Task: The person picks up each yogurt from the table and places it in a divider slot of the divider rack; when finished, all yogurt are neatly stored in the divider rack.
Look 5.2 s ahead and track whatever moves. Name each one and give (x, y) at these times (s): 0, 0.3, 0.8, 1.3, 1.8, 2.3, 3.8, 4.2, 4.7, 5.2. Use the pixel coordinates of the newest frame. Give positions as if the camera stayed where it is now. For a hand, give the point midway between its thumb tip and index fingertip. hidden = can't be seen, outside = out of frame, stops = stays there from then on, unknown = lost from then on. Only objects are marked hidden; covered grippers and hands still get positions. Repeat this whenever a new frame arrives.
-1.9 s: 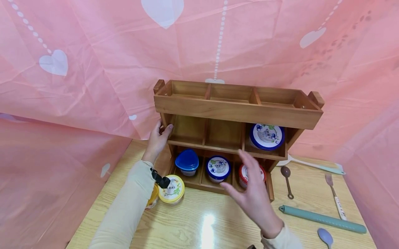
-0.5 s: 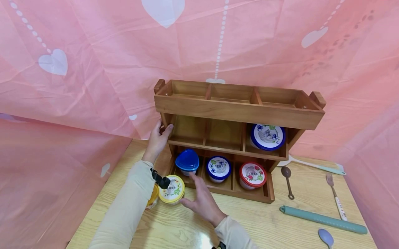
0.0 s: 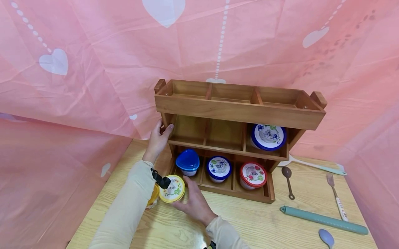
round yogurt cup with yellow-rimmed white lid: (172, 190) (172, 190) (172, 189) (172, 189) (173, 191) (182, 192) (234, 152) (231, 138) (228, 133) (225, 133)
right hand: (185, 189) (183, 190) (182, 189) (181, 189) (183, 191) (192, 193) (246, 156) (242, 141) (239, 134) (234, 135)

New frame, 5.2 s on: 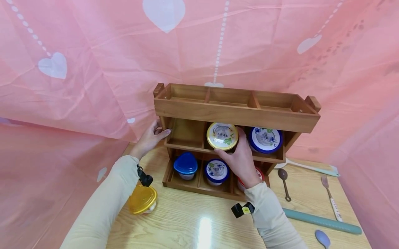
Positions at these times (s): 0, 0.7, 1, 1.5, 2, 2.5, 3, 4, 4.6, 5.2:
triangular yogurt cup with yellow lid: (143, 199) (143, 199) (143, 199) (143, 199) (143, 199) (143, 199) (145, 196) (144, 197) (158, 200) (177, 198)
right hand: (232, 138) (237, 146) (227, 157) (193, 185) (174, 193) (161, 195) (153, 196) (149, 199) (163, 201) (182, 200)

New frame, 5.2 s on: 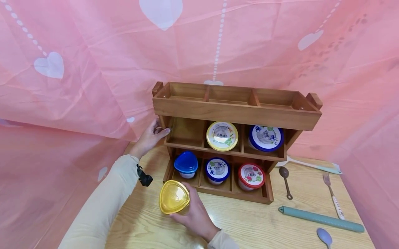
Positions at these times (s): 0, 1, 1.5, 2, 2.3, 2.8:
triangular yogurt cup with yellow lid: (175, 198) (184, 143) (182, 132) (181, 130) stops
right hand: (182, 199) (193, 145) (189, 133) stops

